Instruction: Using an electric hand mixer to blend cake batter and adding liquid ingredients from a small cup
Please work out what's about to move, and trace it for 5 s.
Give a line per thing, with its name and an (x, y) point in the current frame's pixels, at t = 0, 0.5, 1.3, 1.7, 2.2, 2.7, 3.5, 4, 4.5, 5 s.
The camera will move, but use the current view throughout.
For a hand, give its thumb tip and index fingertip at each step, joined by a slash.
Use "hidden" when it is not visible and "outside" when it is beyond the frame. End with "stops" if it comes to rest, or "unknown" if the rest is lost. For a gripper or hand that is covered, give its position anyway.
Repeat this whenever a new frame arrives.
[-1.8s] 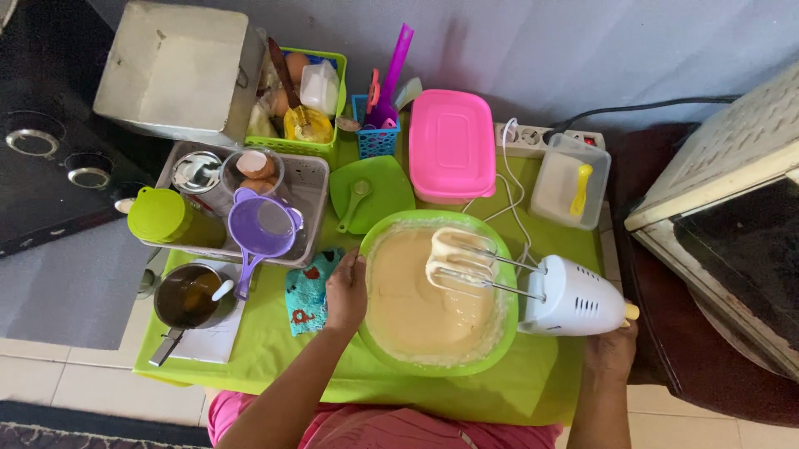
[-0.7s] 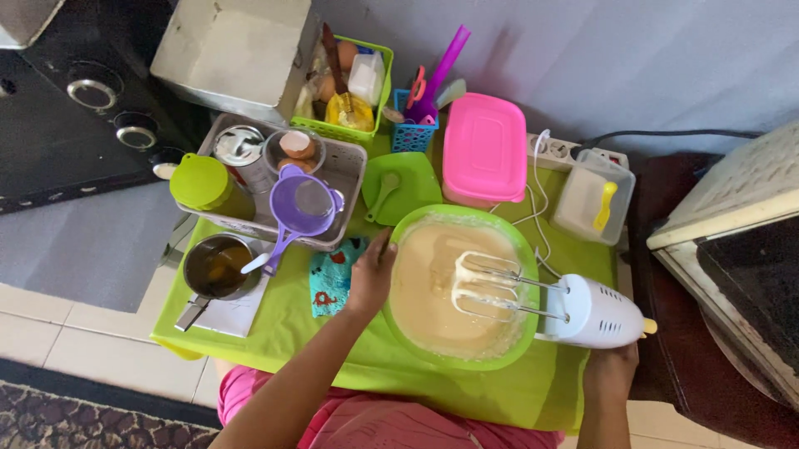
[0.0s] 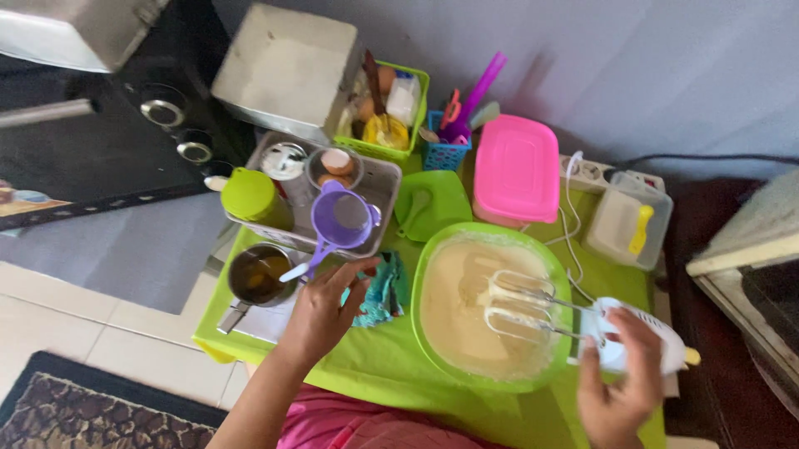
small metal saucepan: (261, 274) (275, 269) (292, 286) (419, 266) (450, 258) (444, 256) (441, 262) (443, 261) (443, 263) (457, 245)
gold spoon with white handle: (287, 276) (287, 276) (313, 272) (470, 302) (512, 276) (481, 298) (526, 349) (569, 355) (545, 368) (513, 266)
left hand: (365, 287)/(374, 261) (257, 276)/(238, 290) (257, 319)/(252, 334) (373, 296)/(364, 300) (413, 294)/(405, 289) (411, 294)/(399, 294) (414, 296)/(399, 296) (413, 295)/(407, 287) (415, 297)/(403, 290) (430, 279)/(414, 274)
right hand: (585, 343)/(610, 320) (311, 285)/(333, 245) (338, 304)/(315, 276) (488, 341)/(478, 310) (518, 319)/(521, 288) (511, 317)/(502, 301) (568, 370)/(551, 355) (583, 394)/(583, 368) (569, 405)/(569, 383) (535, 286)/(530, 267)

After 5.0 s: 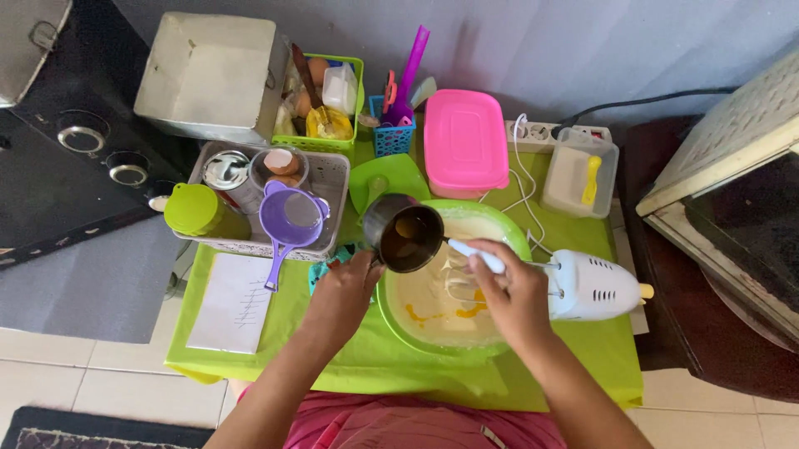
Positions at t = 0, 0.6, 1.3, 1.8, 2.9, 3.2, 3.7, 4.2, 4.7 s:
small metal saucepan: (406, 233) (420, 189) (395, 195) (410, 196) (406, 187) (397, 191) (407, 194) (428, 189) (404, 186)
gold spoon with white handle: (453, 243) (469, 194) (494, 209) (498, 182) (484, 199) (487, 211) (499, 187) (470, 200) (482, 207)
left hand: (384, 271)/(368, 268) (397, 218)/(386, 214) (380, 227)/(368, 225) (390, 227)/(379, 222) (389, 219)/(378, 216) (383, 224)/(372, 219) (391, 227)/(379, 216) (411, 226)/(397, 220) (392, 221)/(378, 215)
right hand: (478, 259)/(471, 241) (513, 188)/(500, 185) (524, 201)/(516, 193) (542, 172)/(529, 165) (525, 189)/(512, 184) (523, 201)/(512, 195) (541, 187)/(529, 176) (502, 199)/(494, 190) (523, 198)/(512, 194)

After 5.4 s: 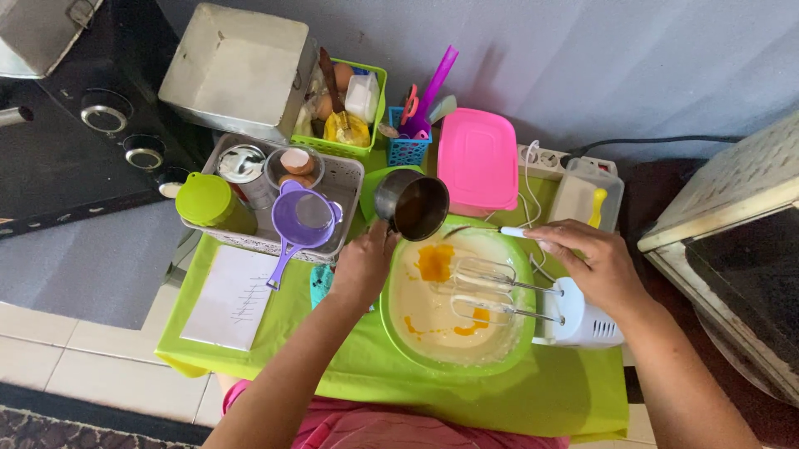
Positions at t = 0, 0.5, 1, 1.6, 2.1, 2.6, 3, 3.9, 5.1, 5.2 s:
small metal saucepan: (413, 206) (420, 212) (428, 221) (417, 212) (403, 207) (408, 211) (421, 219) (236, 288) (227, 283) (227, 283)
gold spoon with white handle: (504, 229) (510, 221) (475, 222) (485, 229) (488, 243) (499, 238) (489, 225) (275, 277) (250, 290) (250, 290)
left hand: (398, 237)/(384, 230) (400, 235)/(388, 230) (408, 251)/(393, 244) (401, 239)/(389, 237) (390, 236)/(379, 230) (391, 237)/(381, 226) (399, 241)/(387, 237) (199, 321)/(210, 338) (254, 288)/(251, 263) (348, 297)/(355, 266)
right hand: (547, 242)/(529, 231) (556, 219)/(544, 206) (503, 228)/(494, 216) (530, 222)/(519, 219) (527, 240)/(518, 228) (542, 246)/(527, 233) (540, 218)/(528, 211) (279, 278)/(273, 255) (578, 313)/(580, 264) (658, 338)/(676, 302)

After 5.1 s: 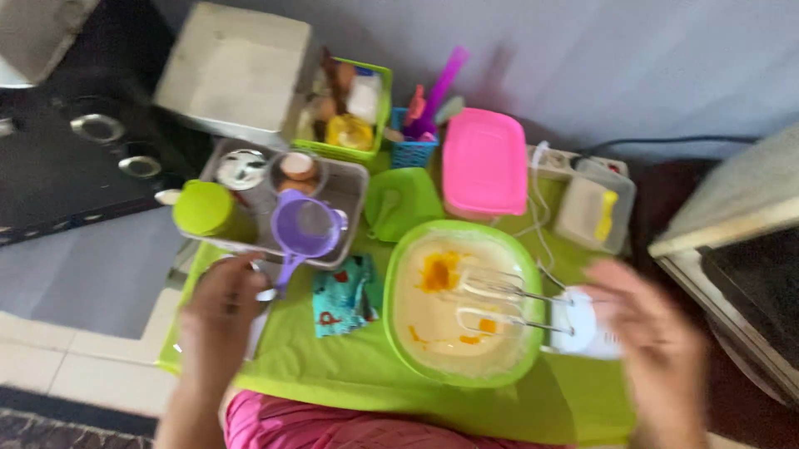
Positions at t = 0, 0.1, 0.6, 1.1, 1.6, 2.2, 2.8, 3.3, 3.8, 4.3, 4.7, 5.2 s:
white electric hand mixer: (591, 323) (591, 323) (606, 310) (574, 318) (516, 308) (511, 297) (490, 335) (568, 312) (538, 281) (536, 325) (615, 336) (582, 289)
left hand: (259, 286)/(257, 260) (358, 294)/(364, 262) (399, 244)/(398, 231) (398, 244)/(396, 232) (402, 246)/(401, 231) (402, 245)/(402, 232) (402, 243)/(398, 230) (402, 244)/(399, 231) (398, 246)/(394, 236) (400, 242)/(396, 232) stops
right hand: (601, 318)/(605, 265) (684, 343)/(706, 306) (619, 328)/(633, 310) (615, 331)/(643, 306) (549, 286)/(557, 255) (540, 262)/(548, 240) (501, 344)/(513, 279) (569, 307)/(600, 259) (522, 281)/(538, 233) (522, 348)/(525, 279) (586, 342)/(591, 282) (556, 291)/(573, 240)

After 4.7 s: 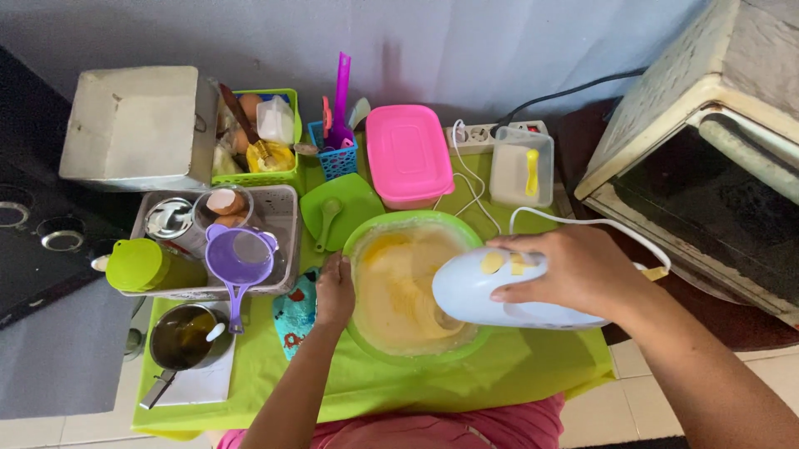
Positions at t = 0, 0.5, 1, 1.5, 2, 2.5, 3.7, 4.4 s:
white electric hand mixer: (509, 289) (477, 255) (416, 267) (487, 292) (473, 247) (418, 250) (517, 276) (468, 296)
right hand: (498, 303)/(497, 248) (464, 264)/(472, 214) (412, 284)/(406, 230) (489, 309)/(483, 252) (460, 255)/(470, 205) (416, 262)/(412, 208) (514, 285)/(522, 232) (475, 311)/(470, 252)

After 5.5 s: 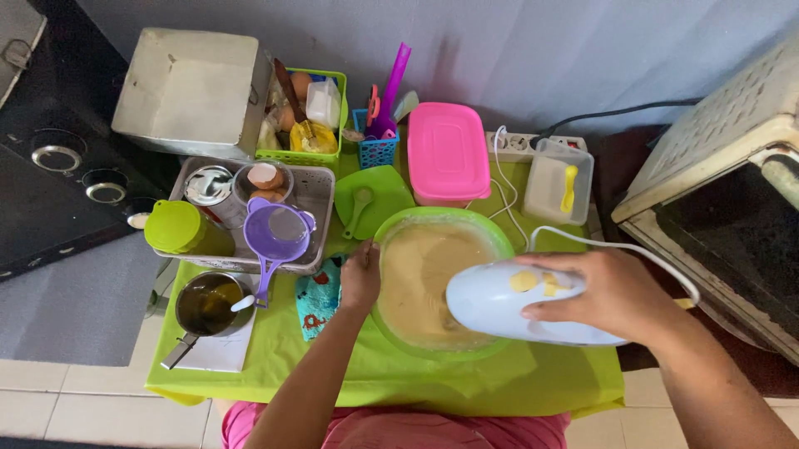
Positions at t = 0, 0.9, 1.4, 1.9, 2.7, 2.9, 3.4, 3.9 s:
white electric hand mixer: (524, 302) (473, 253) (466, 289) (552, 294) (473, 249) (458, 261) (505, 298) (553, 277)
green mixing bowl: (444, 284) (444, 284) (444, 284) (444, 284) (424, 280) (422, 282) (429, 279) (437, 279)
left hand: (375, 250)/(370, 241) (379, 245)/(373, 239) (380, 244)/(373, 240) (378, 254)/(374, 240) (342, 267)/(327, 255) (369, 318)/(362, 290) (368, 281)/(364, 254) (377, 275)/(372, 241)
right hand: (535, 321)/(527, 265) (471, 262)/(472, 212) (471, 308)/(458, 253) (559, 310)/(551, 256) (470, 255)/(471, 205) (456, 270)/(455, 221) (531, 328)/(506, 268) (570, 294)/(563, 236)

